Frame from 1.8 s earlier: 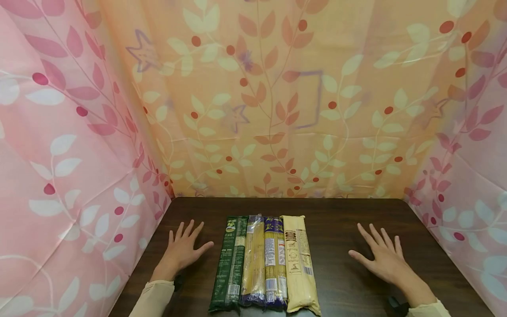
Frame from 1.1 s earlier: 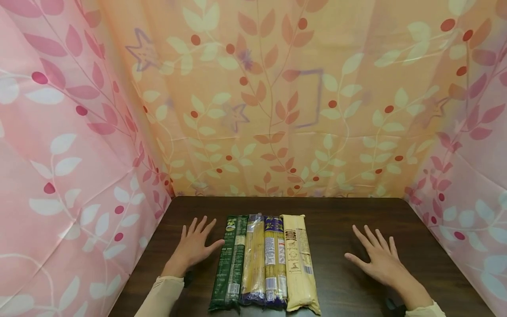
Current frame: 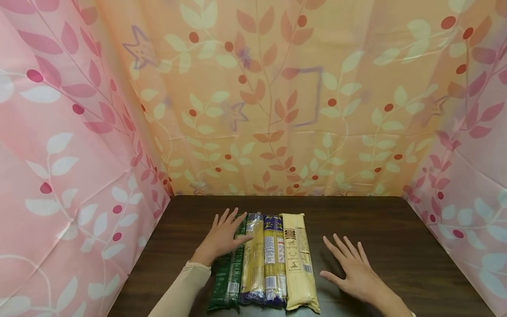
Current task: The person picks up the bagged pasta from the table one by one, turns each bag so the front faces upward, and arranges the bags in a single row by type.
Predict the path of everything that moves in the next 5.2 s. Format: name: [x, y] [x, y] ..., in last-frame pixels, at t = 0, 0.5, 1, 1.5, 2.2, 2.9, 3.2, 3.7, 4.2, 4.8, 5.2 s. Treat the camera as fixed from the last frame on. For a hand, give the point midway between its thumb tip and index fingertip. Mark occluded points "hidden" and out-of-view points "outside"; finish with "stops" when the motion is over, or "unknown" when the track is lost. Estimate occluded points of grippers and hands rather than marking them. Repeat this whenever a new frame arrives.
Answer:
right hand: [321, 256] [312, 267] [307, 277] [305, 282] [306, 283] [306, 286] [306, 287] [307, 289] [311, 283] [309, 276] [306, 275]

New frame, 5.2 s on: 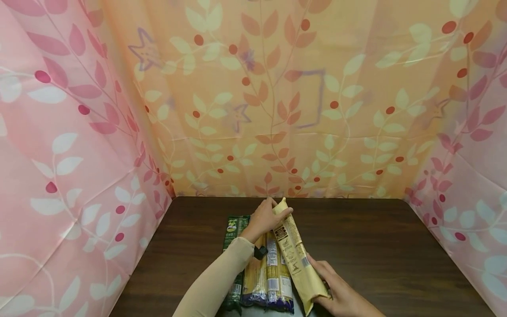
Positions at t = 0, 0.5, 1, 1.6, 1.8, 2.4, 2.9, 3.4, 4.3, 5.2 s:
pale yellow opaque pasta bag: [298, 254] [296, 252] [295, 248] [298, 246] [297, 247] [299, 248] [307, 245] [315, 244] [322, 246] [324, 243]
left hand: [284, 211] [277, 211] [274, 205] [277, 204] [278, 204] [284, 206] [291, 206] [298, 207] [308, 215] [304, 221]
right hand: [309, 277] [308, 275] [310, 276] [310, 272] [310, 272] [309, 276] [316, 274] [322, 272] [328, 271] [328, 270]

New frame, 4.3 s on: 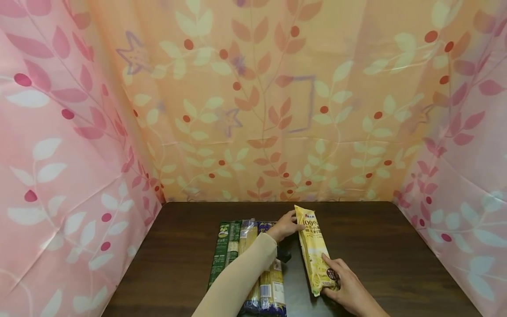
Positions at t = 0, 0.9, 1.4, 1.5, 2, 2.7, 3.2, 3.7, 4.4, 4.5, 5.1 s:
left hand: [301, 219] [297, 225] [275, 226] [274, 228] [273, 233] [274, 234] [274, 235] [274, 234] [277, 225] [277, 223] [275, 218]
right hand: [320, 275] [320, 274] [307, 278] [299, 280] [282, 293] [280, 298] [278, 298] [277, 298] [279, 292] [280, 290] [283, 287]

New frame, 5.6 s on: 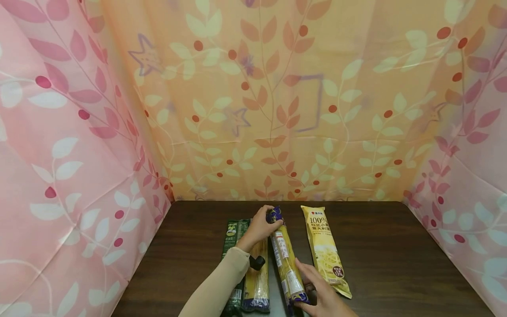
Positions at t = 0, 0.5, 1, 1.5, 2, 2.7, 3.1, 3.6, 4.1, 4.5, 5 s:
clear pasta bag with blue and gold ends: [286, 258] [286, 255] [287, 253] [288, 252] [290, 252] [291, 251] [293, 250] stops
right hand: [293, 283] [296, 284] [295, 280] [297, 277] [296, 279] [298, 278] [298, 275] [298, 273] [297, 273] [298, 273] [297, 278]

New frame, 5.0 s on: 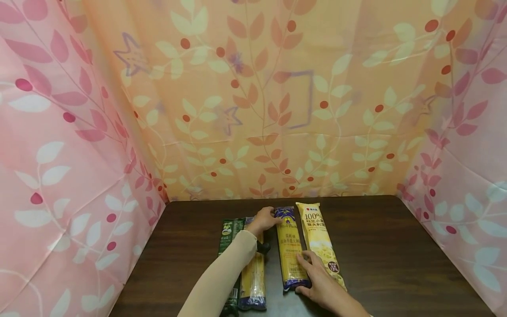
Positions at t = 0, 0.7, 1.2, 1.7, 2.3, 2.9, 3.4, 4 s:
left hand: [278, 215] [265, 215] [256, 222] [258, 226] [260, 228] [260, 229] [259, 229] [259, 219]
right hand: [293, 275] [277, 279] [263, 289] [259, 294] [258, 294] [257, 294] [257, 294] [258, 284]

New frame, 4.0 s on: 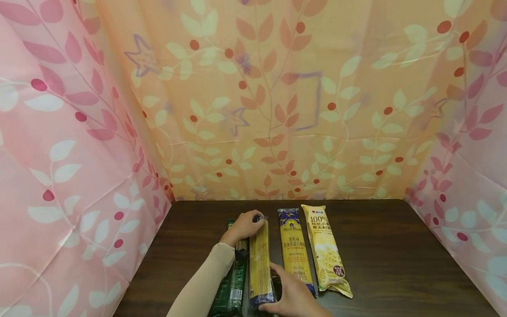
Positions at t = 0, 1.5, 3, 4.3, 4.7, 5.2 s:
clear spaghetti bag with navy label: [260, 262] [273, 251] [269, 252] [265, 248] stops
left hand: [264, 221] [267, 208] [263, 209] [264, 212] stops
right hand: [262, 286] [276, 273] [274, 274] [264, 270] stops

